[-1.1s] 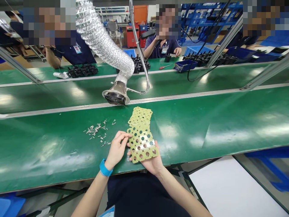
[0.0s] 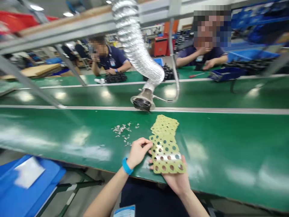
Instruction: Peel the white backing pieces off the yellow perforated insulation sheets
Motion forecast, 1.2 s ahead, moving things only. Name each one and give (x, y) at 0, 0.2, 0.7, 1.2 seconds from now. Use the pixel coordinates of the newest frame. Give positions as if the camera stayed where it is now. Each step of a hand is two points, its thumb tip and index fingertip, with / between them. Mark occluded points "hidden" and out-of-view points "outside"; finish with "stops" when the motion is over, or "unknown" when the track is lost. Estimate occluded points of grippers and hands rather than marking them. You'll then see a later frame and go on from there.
left hand: (151, 144)/(152, 146) (149, 143)/(151, 143) (150, 145)/(152, 140) (150, 147)/(151, 140)

